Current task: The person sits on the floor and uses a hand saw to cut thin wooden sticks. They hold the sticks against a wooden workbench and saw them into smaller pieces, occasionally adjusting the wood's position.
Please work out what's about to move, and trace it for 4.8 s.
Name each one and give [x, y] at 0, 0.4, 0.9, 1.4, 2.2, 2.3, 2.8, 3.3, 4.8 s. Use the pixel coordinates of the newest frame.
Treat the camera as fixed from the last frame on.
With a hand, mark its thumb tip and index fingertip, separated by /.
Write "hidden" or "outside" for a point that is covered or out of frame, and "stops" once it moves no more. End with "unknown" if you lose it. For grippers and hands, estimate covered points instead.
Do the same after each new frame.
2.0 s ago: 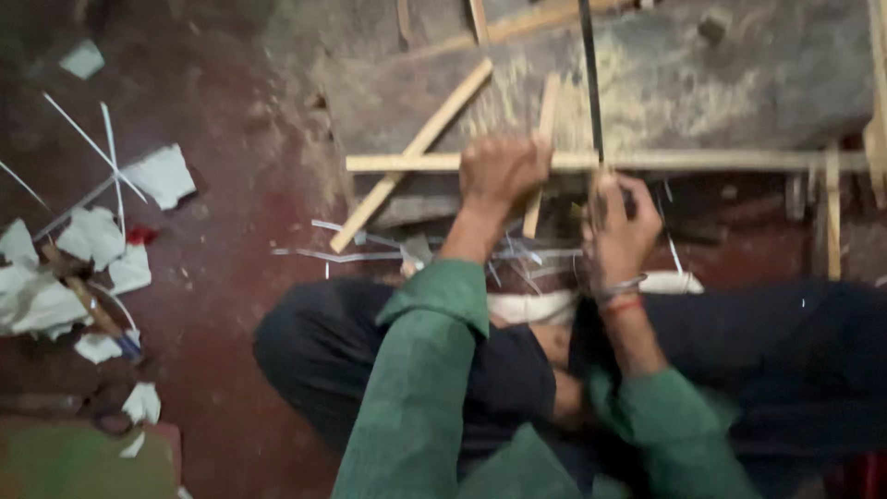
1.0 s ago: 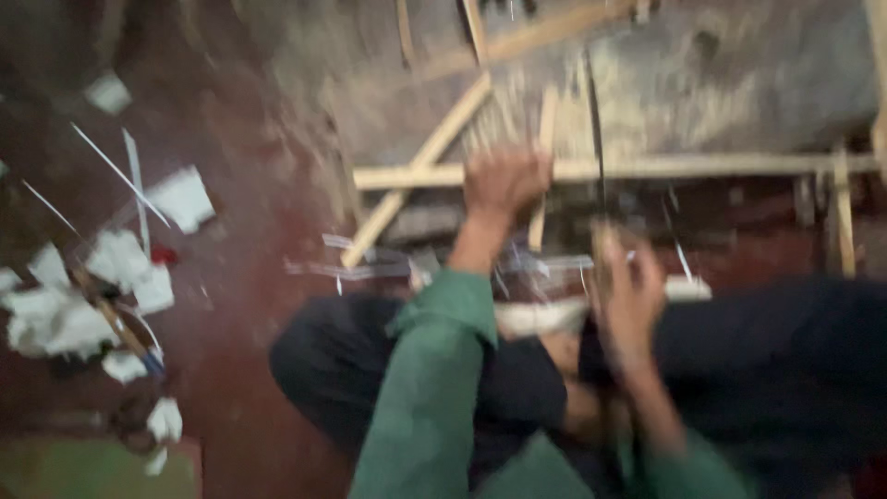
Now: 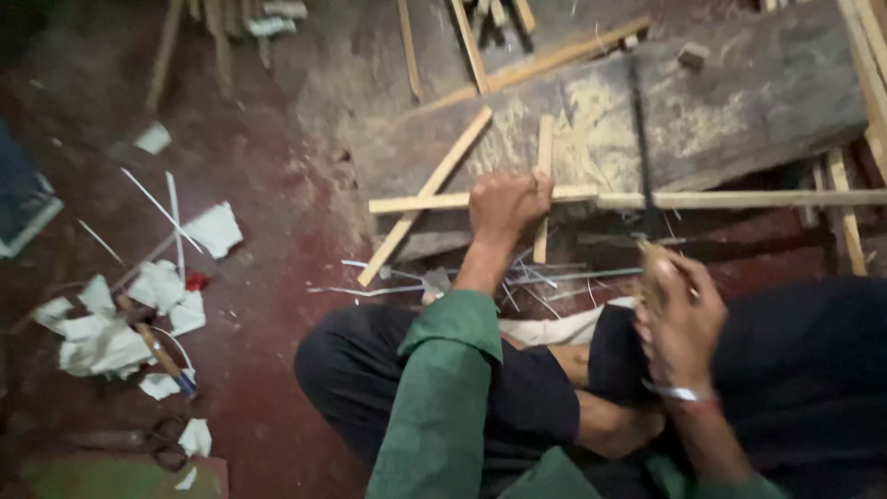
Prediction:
hand saw: [650, 222] [684, 268] [697, 269] [703, 267] [641, 232] [649, 229] [461, 156] [750, 101] [726, 135]
long wooden stick: [748, 200] [748, 200] [748, 200] [748, 200] [774, 232] [783, 227] [670, 106] [631, 118] [619, 130]
cut wooden stick piece: [482, 200] [482, 208] [548, 208] [571, 189] hidden hidden hidden hidden hidden
medium wooden stick: [427, 193] [427, 193] [427, 193] [427, 193] [418, 149] [401, 165] [227, 84] [468, 90] [572, 174]
left hand: [538, 172]/[521, 204] [523, 192]/[507, 174] [523, 235]/[536, 210] [578, 190]/[563, 180] [413, 192]/[407, 168] [402, 183]/[388, 152] [240, 131]/[202, 96] [447, 145]/[453, 91] [471, 200]/[439, 181]
right hand: [667, 272]/[661, 263] [708, 321]/[698, 309] [713, 324]/[701, 310] [722, 325]/[708, 310] [685, 260]/[673, 237] [683, 250]/[677, 224] [535, 148]/[522, 140] [660, 150]/[674, 123] [673, 145]/[682, 145]

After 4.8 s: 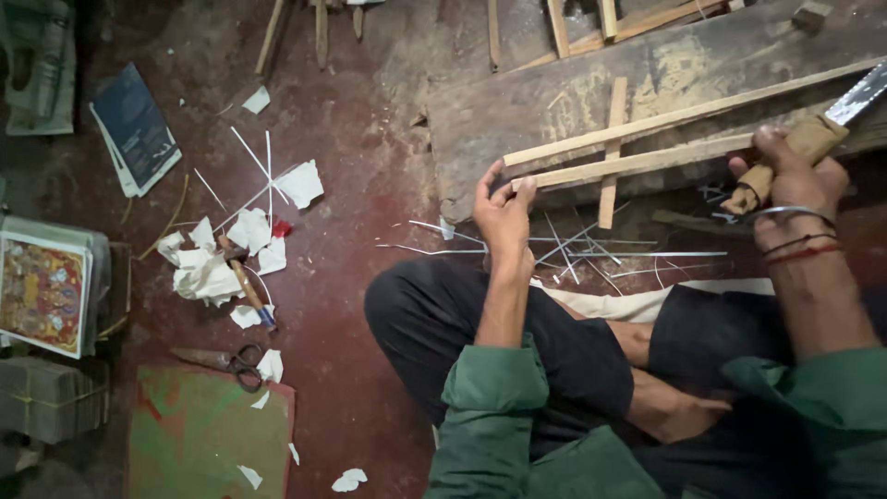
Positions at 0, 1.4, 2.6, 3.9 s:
hand saw: [836, 118] [817, 133] [814, 129] [787, 128]
long wooden stick: [700, 109] [684, 106] [677, 106] [670, 111]
medium wooden stick: [644, 162] [645, 145] [642, 140] [638, 135]
left hand: [532, 180]/[502, 161] [532, 161]/[504, 151] [531, 152]/[510, 142] [529, 154]/[514, 147]
right hand: [766, 129]/[778, 130] [769, 135]/[787, 125] [769, 129]/[787, 119] [718, 125]/[747, 106]

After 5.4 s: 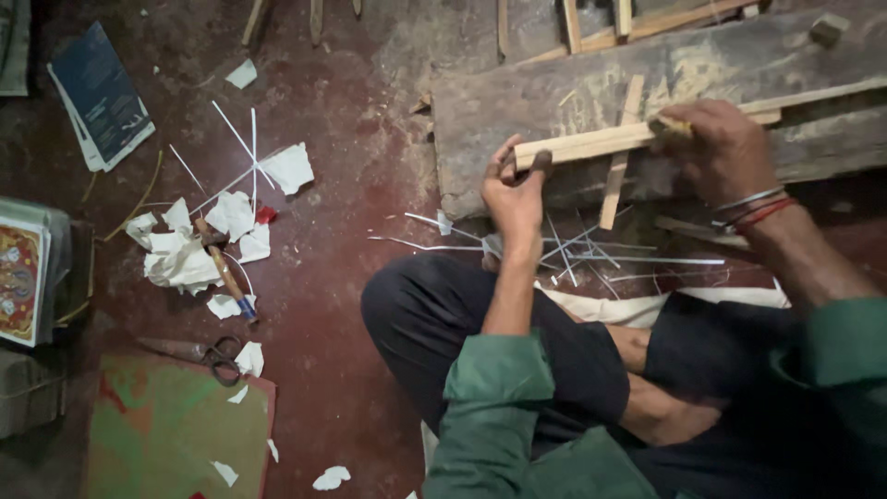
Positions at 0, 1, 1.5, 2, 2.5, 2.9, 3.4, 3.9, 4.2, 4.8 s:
hand saw: [668, 128] [667, 134] [665, 131] [648, 119] [752, 119] [709, 137] [662, 139] [663, 132] [748, 143] [719, 143]
long wooden stick: [741, 109] [761, 115] [755, 114] [820, 107] [862, 97] [827, 134] [803, 137] [807, 133] [770, 141] [773, 136]
medium wooden stick: [644, 141] [647, 148] [644, 145] [658, 141] [657, 140] [607, 156] [574, 165] [572, 161] [578, 163] [582, 161]
left hand: [548, 157]/[520, 136] [536, 159]/[511, 145] [537, 159]/[511, 145] [584, 177]/[585, 128] [565, 171]/[586, 138] [518, 176]/[540, 145] [619, 182]/[635, 143] [656, 172]/[669, 149] [666, 175]/[692, 133] [666, 165]/[694, 132]
right hand: [665, 149]/[664, 123] [672, 145]/[671, 119] [664, 149]/[670, 121] [685, 144]/[670, 112] [758, 148]/[754, 121] [730, 153]/[731, 122] [716, 171]/[712, 137] [730, 164]/[717, 127] [742, 164]/[748, 133] [737, 189]/[730, 180]

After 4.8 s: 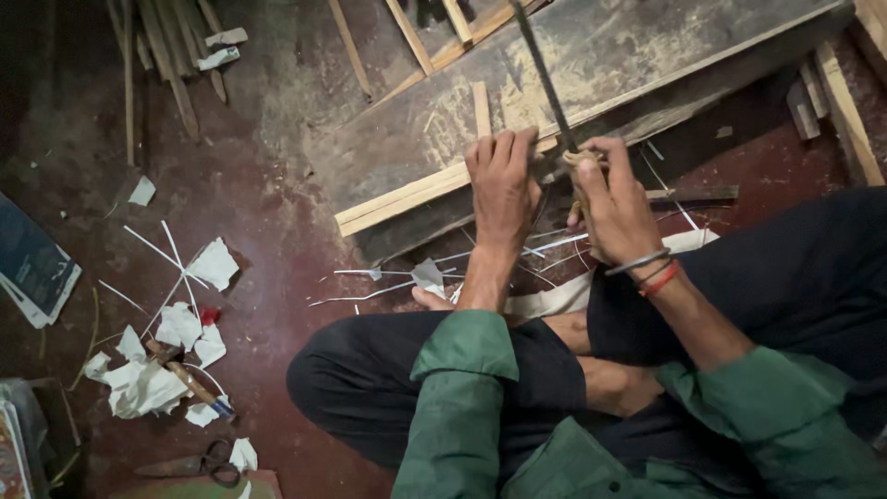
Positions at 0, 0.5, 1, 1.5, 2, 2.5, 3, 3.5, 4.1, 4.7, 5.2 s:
hand saw: [563, 128] [560, 130] [559, 131] [559, 133] [557, 134] [571, 174] [662, 252] [583, 89] [610, 89] [561, 94] [571, 87]
long wooden stick: [603, 108] [598, 111] [595, 111] [594, 112] [590, 111] [592, 111] [602, 119] [595, 122] [593, 135] [611, 122] [576, 127]
medium wooden stick: [449, 186] [449, 186] [447, 186] [449, 186] [446, 184] [446, 183] [450, 192] [371, 166] [398, 186] [376, 187] [378, 173]
short wooden stick: [482, 118] [482, 118] [482, 118] [482, 118] [482, 118] [482, 118] [482, 118] [482, 118] [482, 118] [482, 118] [492, 151]
left hand: [526, 163]/[534, 128] [527, 163]/[535, 127] [526, 161]/[534, 127] [530, 159]/[535, 129] [528, 165]/[534, 130] [524, 169]/[533, 135] [517, 176]/[519, 140] [406, 110]/[400, 101] [439, 137]/[430, 118] [371, 113]/[311, 86] [518, 205]/[483, 196]
right hand: [591, 166]/[590, 155] [581, 155]/[581, 146] [574, 158]/[577, 162] [572, 161]/[577, 164] [571, 158]/[580, 167] [582, 216]/[588, 227] [686, 285]/[670, 280] [586, 153]/[600, 101] [604, 134]/[620, 93] [576, 131]/[590, 88] [572, 138]/[582, 92]

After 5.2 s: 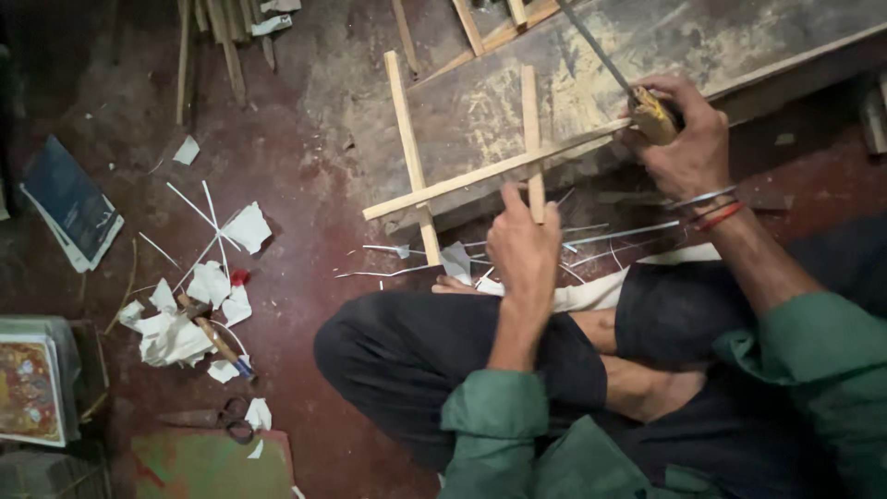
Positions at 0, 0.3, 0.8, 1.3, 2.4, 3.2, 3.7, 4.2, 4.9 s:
hand saw: [624, 83] [600, 87] [617, 90] [617, 89] [586, 140] [585, 146] [594, 152] [593, 154] [585, 154]
short wooden stick: [532, 143] [520, 157] [519, 158] [519, 158] [519, 158] [519, 158] [519, 158] [519, 158] [515, 143]
left hand: [554, 199]/[519, 187] [553, 210]/[522, 205] [545, 213]/[504, 207] [503, 113]/[500, 134] [523, 123]/[504, 151] [510, 134]/[504, 167] [516, 136]/[507, 158] [506, 130]/[501, 160] [527, 126]/[510, 99]
right hand: [618, 135]/[634, 89] [607, 131]/[630, 89] [619, 131]/[636, 87] [618, 130]/[637, 89] [599, 165]/[600, 161] [595, 171]/[595, 166] [598, 176]/[599, 176] stops

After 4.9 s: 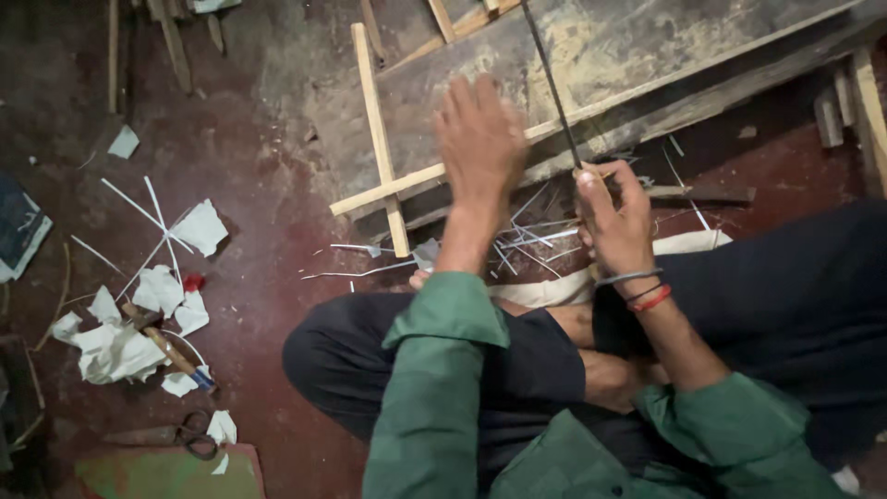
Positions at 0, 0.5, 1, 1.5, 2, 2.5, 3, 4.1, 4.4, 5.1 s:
hand saw: [570, 139] [576, 134] [572, 146] [561, 134] [573, 137] [569, 149] [628, 172] [638, 128] [604, 121] [602, 80]
short wooden stick: [497, 126] [495, 112] [479, 141] [479, 141] [479, 141] [479, 141] [479, 141] [479, 141] [479, 141] [462, 124]
left hand: [508, 108]/[489, 77] [535, 134]/[521, 110] [468, 124]/[456, 130] [463, 103]/[454, 138] [486, 109]/[472, 147] [482, 115]/[473, 152] [488, 117]/[472, 147] [519, 151]/[518, 136] [511, 155]/[511, 133] [460, 167]/[422, 110]
right hand: [588, 165]/[585, 169] [584, 182]/[588, 165] [575, 179]/[589, 171] [566, 184]/[578, 179] [567, 179]/[575, 166] [570, 197]/[581, 198] [619, 228]/[619, 225] [629, 180]/[629, 178] [598, 154]/[617, 132] [603, 115]/[609, 77]

